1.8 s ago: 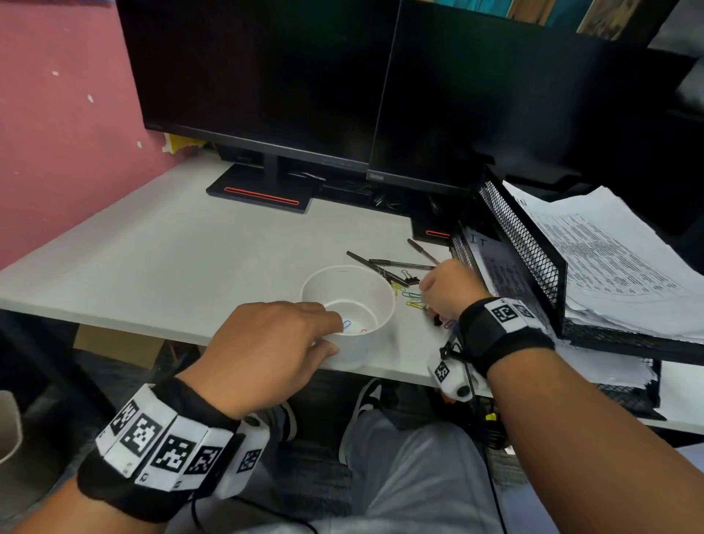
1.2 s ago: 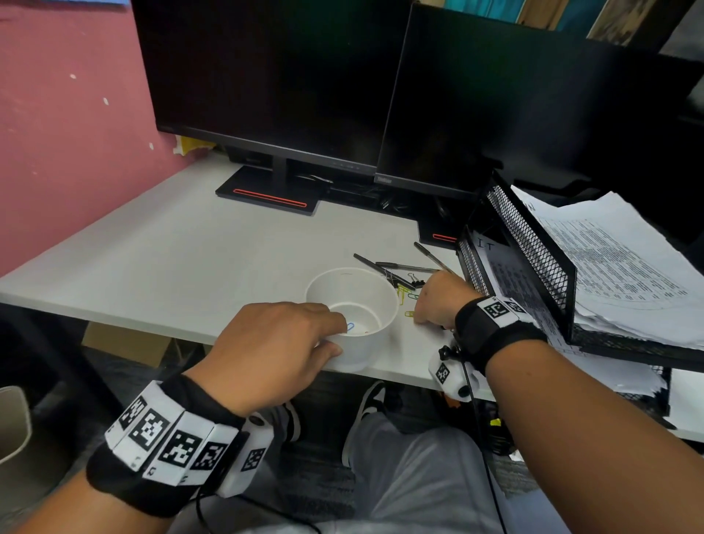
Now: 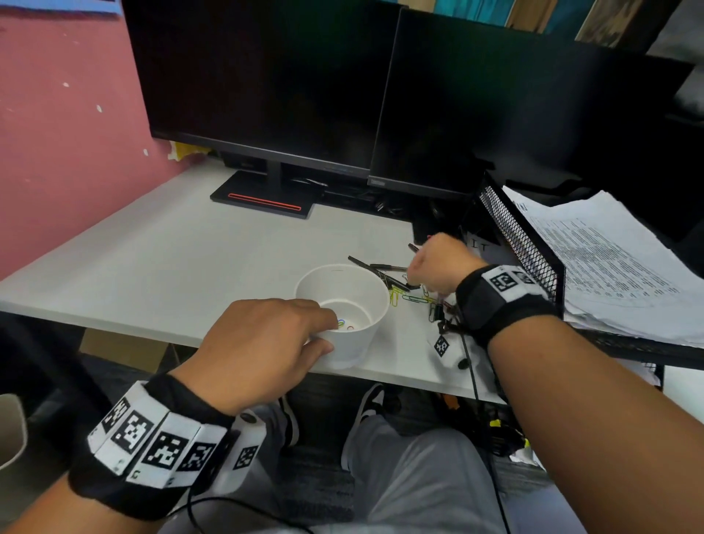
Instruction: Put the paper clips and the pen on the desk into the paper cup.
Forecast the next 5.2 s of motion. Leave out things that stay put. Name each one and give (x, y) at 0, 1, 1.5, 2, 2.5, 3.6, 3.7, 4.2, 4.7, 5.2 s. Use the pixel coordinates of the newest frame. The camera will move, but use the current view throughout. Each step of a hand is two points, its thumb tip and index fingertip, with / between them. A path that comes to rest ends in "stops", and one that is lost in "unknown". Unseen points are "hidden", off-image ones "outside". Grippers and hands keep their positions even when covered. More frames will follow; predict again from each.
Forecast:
white paper cup: (342, 310) (332, 307) (333, 306) (334, 303) (332, 300) (353, 310) stops
green paper clip: (416, 299) (416, 273) (415, 254) (331, 314) (331, 314) hidden hidden hidden hidden hidden
yellow paper clip: (414, 312) (414, 312) (414, 312) (414, 312) (414, 312) (414, 312) (414, 312) (414, 312) (414, 312) (400, 320)
yellow paper clip: (395, 296) (395, 296) (395, 296) (395, 296) (385, 295) (351, 321) (351, 321) (351, 321) (351, 321) hidden
left hand: (330, 343)/(335, 328) (321, 339)/(323, 328) (321, 338)/(325, 325) (322, 338)/(324, 325) (320, 334)/(322, 322) (342, 342)/(343, 332) stops
right hand: (413, 273)/(415, 275) (407, 318)/(417, 312) (422, 269)/(409, 254) (385, 299)/(411, 290) (405, 300)/(411, 295) (412, 257)/(402, 259) (421, 288)/(416, 290) (430, 298)/(429, 296) (417, 298)/(411, 299) (406, 325)/(414, 319)

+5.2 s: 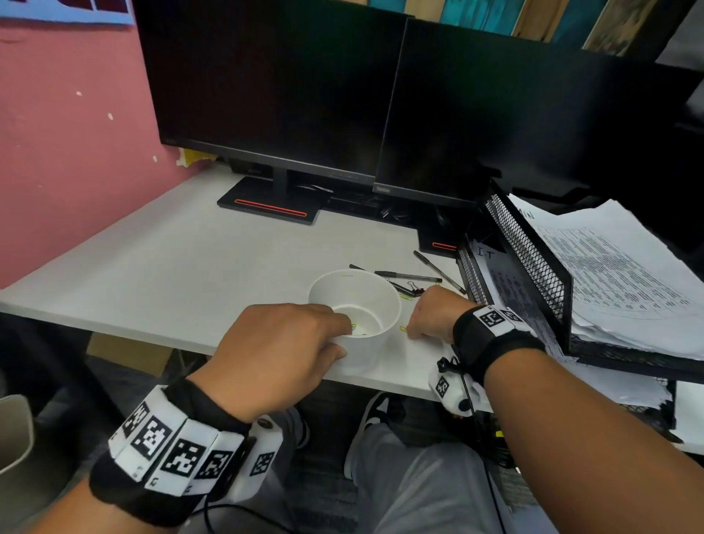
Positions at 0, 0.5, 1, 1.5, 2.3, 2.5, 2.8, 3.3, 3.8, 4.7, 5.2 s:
white paper cup: (355, 316) (351, 314) (347, 308) (347, 303) (351, 300) (351, 301) (348, 304) (353, 297) (338, 276) (339, 282) (338, 284)
yellow paper clip: (404, 329) hidden hidden hidden hidden hidden hidden (343, 295) stops
left hand: (340, 351)/(342, 337) (337, 347)/(340, 333) (336, 337)/(340, 322) (338, 327)/(341, 312) (344, 325)/(349, 309) (342, 326)/(347, 310) (340, 329)/(345, 313) (345, 319)/(347, 306) (332, 296)/(337, 282) (331, 304)/(336, 290) (330, 306)/(335, 293)
right hand: (410, 334)/(418, 327) (406, 329)/(408, 317) (393, 323)/(415, 315) (399, 334)/(407, 325) (410, 319)/(412, 316) (409, 326)/(410, 320) (407, 305)/(406, 310) (383, 217)/(373, 215) (414, 287)/(410, 288) (407, 311)/(406, 305) (412, 293)/(409, 295)

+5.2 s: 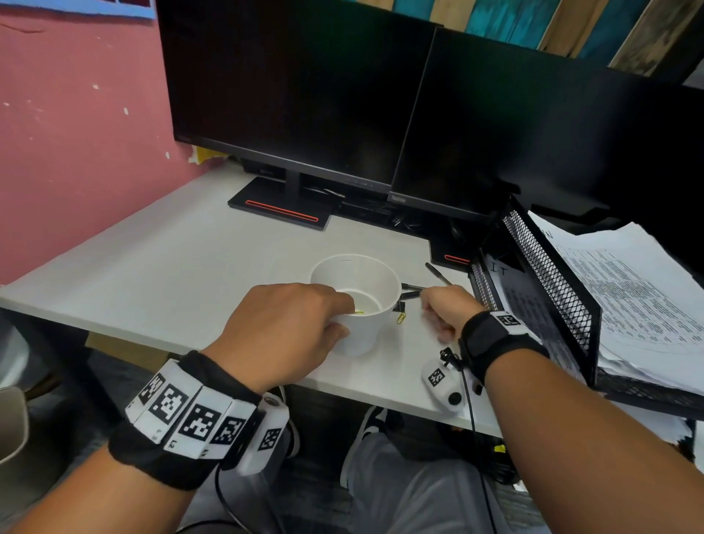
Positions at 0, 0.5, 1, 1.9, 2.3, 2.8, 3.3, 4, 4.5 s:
white paper cup: (355, 301) (357, 303) (364, 315) (404, 335) (388, 327) (371, 326) (351, 315) (337, 300) (366, 315)
black capped pen: (412, 287) (412, 287) (412, 287) (412, 287) (412, 287) (412, 287) (412, 287) (400, 246) (391, 238)
white-tipped marker pen: hidden hidden hidden (471, 336) (471, 336) (450, 332) (430, 271) (408, 239) (416, 234)
left hand: (347, 324)/(352, 310) (348, 327)/(354, 312) (356, 339)/(360, 325) (392, 362)/(395, 346) (374, 356)/(380, 344) (357, 356)/(362, 341) (339, 344)/(343, 332) (324, 330)/(325, 319) (354, 345)/(355, 332)
right hand: (426, 309)/(423, 311) (408, 323)/(422, 316) (409, 338)/(418, 336) (422, 289)/(402, 293) (467, 296)/(454, 283) (462, 345)/(462, 330) (436, 280)/(435, 287) (403, 251)/(404, 254) (374, 220)/(368, 202)

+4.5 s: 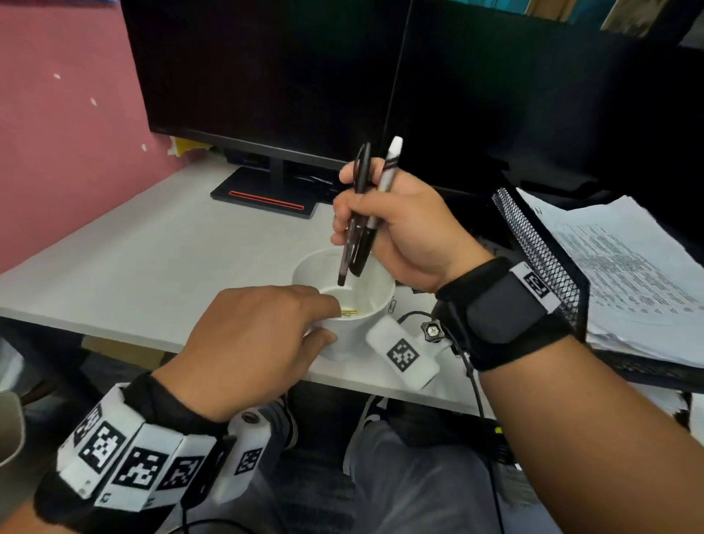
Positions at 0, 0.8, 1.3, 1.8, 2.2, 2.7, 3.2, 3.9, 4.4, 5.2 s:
white paper cup: (344, 299) (353, 313) (332, 310) (332, 311) (318, 304) (298, 289) (311, 290) (333, 299) (336, 306) (336, 309)
black capped pen: (354, 214) (318, 266) stops
white-tipped marker pen: (376, 206) (334, 315) stops
slim black pen: (400, 282) (400, 282) (400, 282) (400, 282) (400, 282) (372, 284) (407, 185) (349, 312) stops
slim grey pen: (470, 364) (470, 364) (412, 336) (413, 340) (392, 291) (380, 266) (410, 185) (301, 299) stops
left hand: (332, 332)/(334, 318) (333, 353)/(343, 337) (317, 350)/(323, 333) (317, 350)/(322, 335) (304, 344)/(310, 328) (286, 326)/(292, 312) (300, 320)/(306, 306) (323, 325)/(331, 308) (324, 336)/(336, 316) (324, 337)/(336, 316)
right hand: (348, 199)/(340, 181) (445, 312)/(438, 301) (425, 318)/(416, 309) (433, 327)/(421, 330) (415, 299)/(411, 300) (405, 276)/(392, 283) (409, 198)/(402, 199) (427, 220)/(411, 215) (431, 323)/(421, 317) (421, 308)/(417, 308)

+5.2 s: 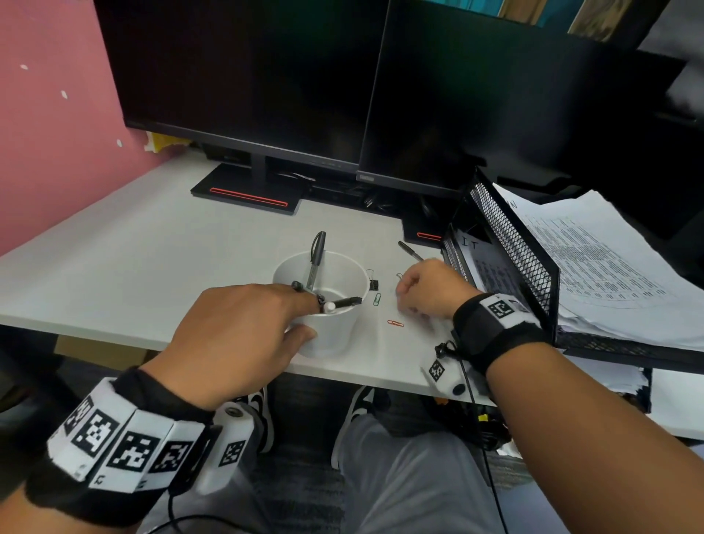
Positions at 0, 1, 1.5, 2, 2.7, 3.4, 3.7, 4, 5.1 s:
white paper cup: (322, 301) (323, 301) (312, 299) (308, 297) (323, 303) (309, 301) (305, 301) (309, 302) (320, 305)
dark green paper clip: (377, 298) (377, 298) (377, 298) (376, 297) (334, 229) hidden hidden hidden hidden
large black binder clip: (374, 284) (374, 284) (374, 284) (374, 284) (374, 284) (367, 281) (371, 286) (416, 268) hidden
left hand: (311, 328)/(323, 307) (313, 329)/(325, 308) (303, 324)/(319, 302) (297, 324)/(314, 300) (313, 328)/(323, 308) (298, 330)/(309, 311) (297, 328)/(305, 310) (299, 327)/(311, 308) (312, 331)/(318, 314)
right hand: (405, 300)/(401, 300) (398, 320)/(391, 312) (414, 296)/(397, 291) (383, 294)/(393, 292) (345, 246)/(348, 240) (365, 298)/(353, 276) (374, 299)/(368, 300) (410, 261)/(401, 261) (355, 236)/(365, 226)

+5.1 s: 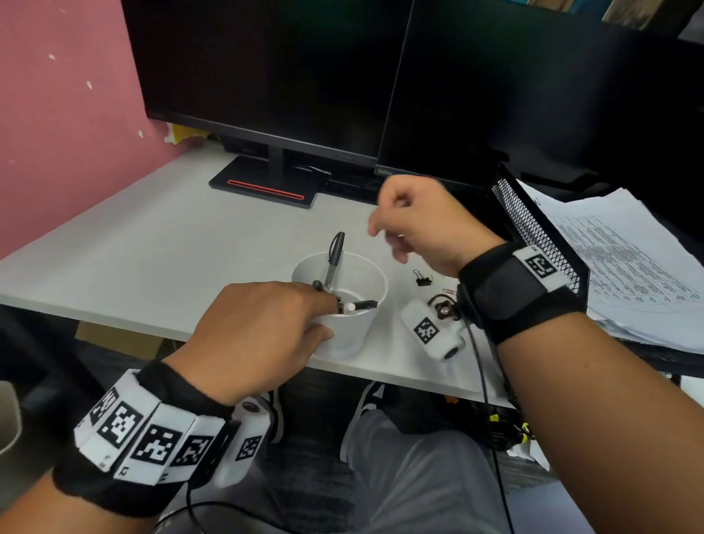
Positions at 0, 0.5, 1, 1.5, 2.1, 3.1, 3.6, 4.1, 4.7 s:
white paper cup: (340, 301) (330, 299) (320, 295) (322, 297) (331, 303) (330, 301) (333, 303) (346, 305) (336, 300)
left hand: (331, 326)/(337, 309) (321, 324)/(326, 312) (312, 321)/(314, 309) (313, 326)/(316, 314) (322, 329)/(325, 318) (322, 327)/(322, 314) (324, 332)/(331, 316) (337, 334)/(343, 318) (323, 331)/(328, 319)
right hand: (375, 231)/(387, 221) (365, 209)/(363, 225) (424, 281)/(422, 273) (415, 284)/(415, 291) (453, 281)/(461, 278) (437, 297)/(443, 295) (422, 303)/(422, 299) (366, 231)/(361, 241) (428, 207)/(426, 212)

